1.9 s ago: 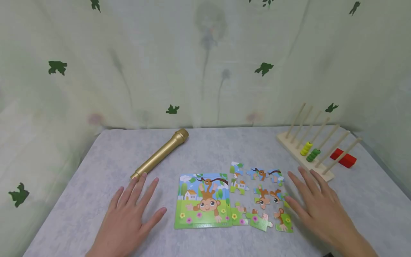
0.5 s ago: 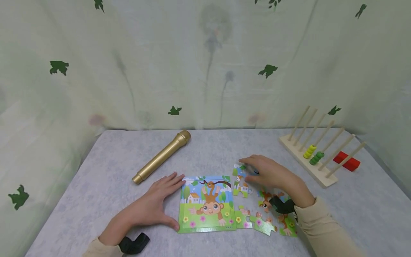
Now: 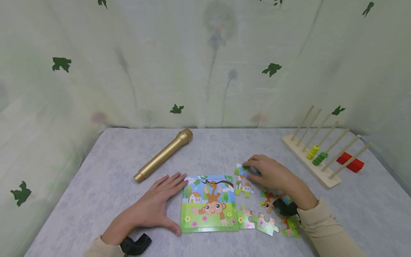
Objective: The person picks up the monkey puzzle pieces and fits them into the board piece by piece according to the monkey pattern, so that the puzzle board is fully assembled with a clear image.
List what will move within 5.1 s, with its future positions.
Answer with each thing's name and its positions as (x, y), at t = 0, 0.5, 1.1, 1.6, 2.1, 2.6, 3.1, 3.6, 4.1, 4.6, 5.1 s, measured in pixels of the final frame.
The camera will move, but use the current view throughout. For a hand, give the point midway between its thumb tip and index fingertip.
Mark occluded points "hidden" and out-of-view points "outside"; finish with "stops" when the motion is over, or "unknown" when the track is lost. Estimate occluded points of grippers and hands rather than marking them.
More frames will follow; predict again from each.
puzzle corner piece with cloud and leaves: (241, 170) (241, 170) (241, 169) (236, 169) (227, 169) (217, 172) (207, 177) (199, 183) (195, 186) stops
right hand: (239, 172) (238, 172) (237, 171) (232, 170) (223, 171) (214, 173) (204, 178) (195, 183) (193, 186) stops

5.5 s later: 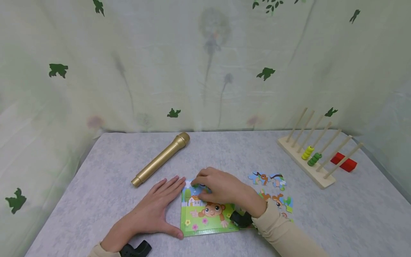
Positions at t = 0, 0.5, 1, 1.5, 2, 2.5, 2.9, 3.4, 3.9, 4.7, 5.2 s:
right hand: (189, 191) (194, 188) (201, 187) (208, 184) (220, 179) (230, 175) (238, 174) (246, 173) (250, 175) (251, 180) (252, 180)

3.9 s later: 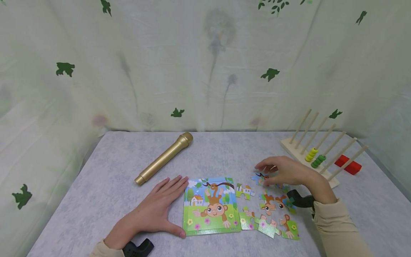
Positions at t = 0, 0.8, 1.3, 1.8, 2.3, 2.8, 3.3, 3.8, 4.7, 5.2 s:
puzzle edge piece with monkey tail: (262, 178) (262, 178) (262, 178) (260, 176) (257, 175) (251, 176) (244, 176) (238, 177) (225, 182) (217, 187)
right hand: (253, 176) (254, 180) (254, 181) (253, 177) (250, 174) (243, 176) (236, 176) (230, 176) (217, 181) (211, 186)

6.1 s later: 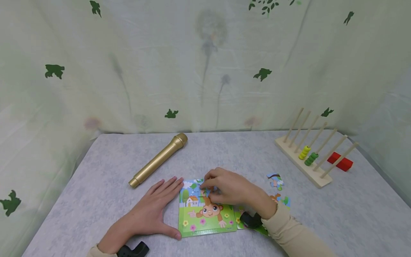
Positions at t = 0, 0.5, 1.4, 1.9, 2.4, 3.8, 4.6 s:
right hand: (200, 192) (199, 191) (202, 191) (207, 185) (219, 182) (250, 173) (260, 175)

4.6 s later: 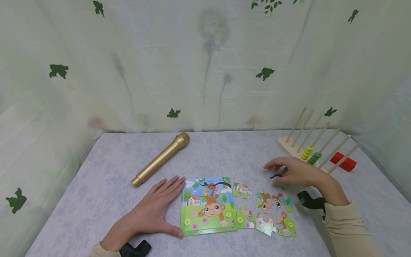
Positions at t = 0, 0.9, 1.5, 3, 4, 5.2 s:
puzzle corner piece with branch and sky: (277, 179) (277, 179) (276, 178) (267, 173) (248, 175) (230, 181)
right hand: (262, 175) (265, 180) (263, 180) (255, 174) (237, 176) (218, 183)

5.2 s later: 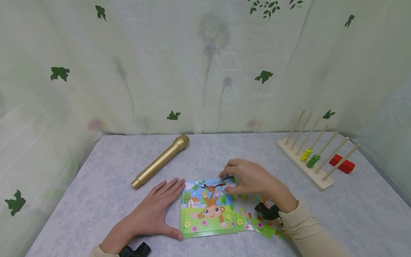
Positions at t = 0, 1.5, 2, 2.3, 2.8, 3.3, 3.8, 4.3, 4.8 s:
puzzle corner piece with branch and sky: (229, 183) (222, 189) stops
right hand: (217, 185) (209, 191) (209, 192) (209, 192) (215, 182) (223, 179) (229, 187) (232, 194) (233, 194)

